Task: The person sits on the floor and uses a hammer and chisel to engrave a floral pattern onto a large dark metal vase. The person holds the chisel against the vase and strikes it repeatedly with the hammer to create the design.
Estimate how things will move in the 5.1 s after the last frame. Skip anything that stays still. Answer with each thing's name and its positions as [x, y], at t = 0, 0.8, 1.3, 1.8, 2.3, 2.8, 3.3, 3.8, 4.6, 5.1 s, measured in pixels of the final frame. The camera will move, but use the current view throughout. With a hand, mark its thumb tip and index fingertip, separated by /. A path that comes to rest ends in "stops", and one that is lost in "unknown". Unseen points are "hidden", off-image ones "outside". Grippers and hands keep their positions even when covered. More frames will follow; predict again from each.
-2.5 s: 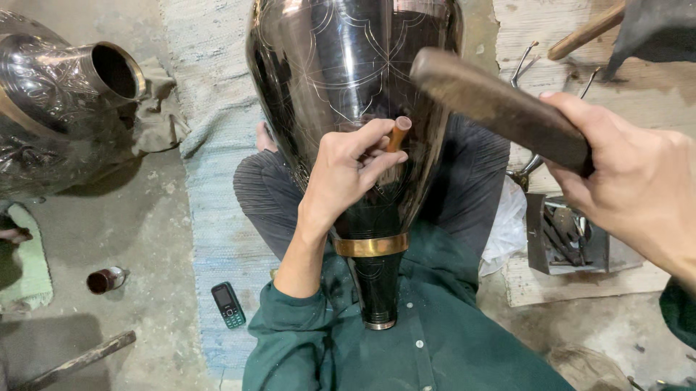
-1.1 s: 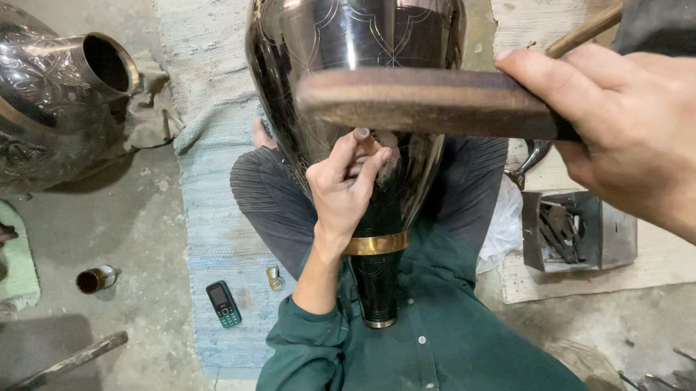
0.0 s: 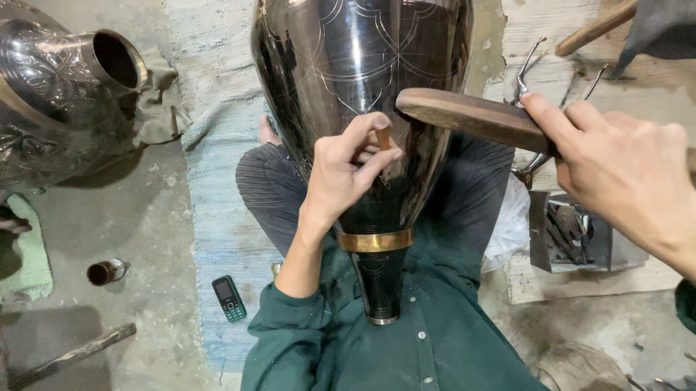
flat dark wooden mallet: [484, 119] [482, 110] [427, 97] [444, 115] [447, 128] [521, 165] [483, 181] [499, 184] [494, 88] [463, 129]
orange-handled chisel: [383, 137] [389, 139] [373, 146] [359, 159] [378, 151] [432, 147] [438, 149] [438, 156] [387, 130] [370, 147]
left hand: [390, 146]/[379, 119] [399, 155]/[389, 131] [390, 152]/[374, 139] [379, 153]/[356, 145] [407, 144]/[389, 142] [430, 168]/[444, 135] [429, 169]/[454, 141] [424, 166]/[452, 146] [396, 147]/[388, 114] [392, 149]/[380, 127]
right hand: [572, 150]/[535, 102] [558, 135]/[531, 78] [537, 122]/[495, 71] [543, 120]/[494, 74] [564, 146]/[509, 91] [543, 189]/[558, 153] [488, 222]/[500, 181] [500, 208]/[520, 176] [555, 130]/[535, 68] [561, 137]/[520, 83]

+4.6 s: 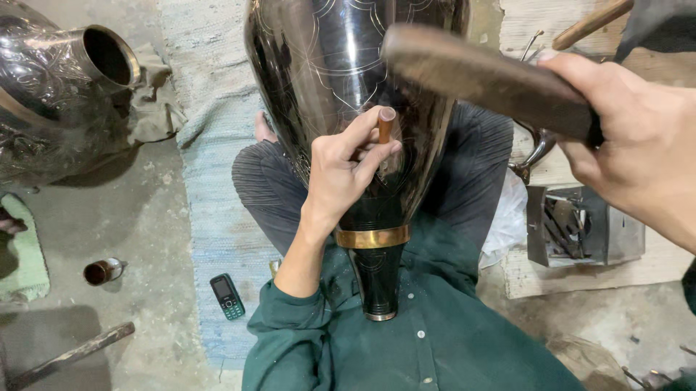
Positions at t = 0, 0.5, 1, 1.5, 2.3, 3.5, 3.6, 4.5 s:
flat dark wooden mallet: [495, 85] [462, 127] [436, 111] [467, 109] [489, 102] [485, 118] [462, 143] [445, 239]
orange-handled chisel: [385, 128] [368, 146] [361, 159] [386, 142] [392, 151] [393, 162] [391, 170] [247, 125]
left hand: [394, 145]/[385, 112] [390, 148]/[377, 126] [382, 154]/[353, 140] [396, 157]/[381, 145] [402, 165]/[397, 138] [403, 175]/[392, 157] [404, 175]/[391, 163] [257, 117]/[257, 114]
right hand: [558, 127]/[537, 64] [564, 134]/[521, 79] [550, 119]/[495, 74] [556, 130]/[518, 70] [545, 146]/[525, 93] [543, 149]/[519, 94] [543, 158]/[520, 101] [455, 184]/[468, 162]

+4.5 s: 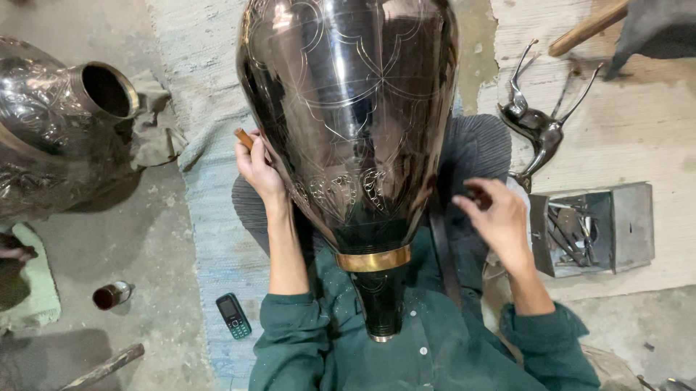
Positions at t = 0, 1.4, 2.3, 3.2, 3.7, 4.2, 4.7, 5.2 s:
flat dark wooden mallet: [444, 252] [438, 241] [473, 135] [542, 96] [495, 177] [504, 197] [506, 194] [534, 137]
orange-handled chisel: [246, 141] [284, 157] [369, 144] [388, 155] [412, 169] [418, 166] [424, 180] [395, 156]
left hand: [255, 133]/[256, 129] [308, 171]/[296, 155] [380, 161]/[367, 122] [391, 174]/[391, 133] [403, 184]/[422, 150] [410, 185]/[437, 152] [409, 191]/[440, 168] [395, 170]/[401, 133]
right hand: [453, 196]/[466, 174] [411, 254]/[443, 204] [520, 169]/[520, 137] [536, 163]/[563, 127] [530, 207]/[540, 177] [499, 226]/[518, 199] [508, 211]/[528, 202] [538, 175]/[549, 140]

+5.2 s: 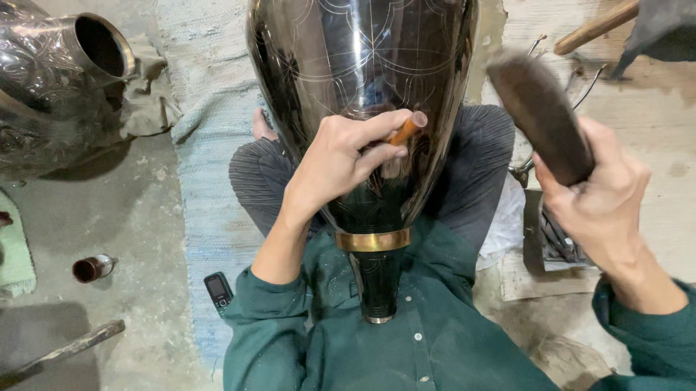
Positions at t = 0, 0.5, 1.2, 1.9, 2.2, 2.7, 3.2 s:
flat dark wooden mallet: [542, 117] [455, 84] [478, 101] [483, 90] [477, 80] [453, 72] [393, 117]
orange-handled chisel: [405, 131] [361, 134] [384, 119] [380, 114] [390, 117] [382, 124] [358, 155]
left hand: [402, 146]/[412, 106] [379, 143]/[364, 123] [393, 137]/[382, 93] [391, 133]/[379, 92] [398, 138]/[391, 95] [393, 141]/[382, 110] [376, 146]/[363, 140]
right hand: [542, 156]/[556, 120] [540, 113]/[534, 67] [551, 118]/[550, 74] [546, 121]/[543, 81] [538, 108]/[539, 64] [526, 105]/[516, 63] [519, 117]/[490, 76]

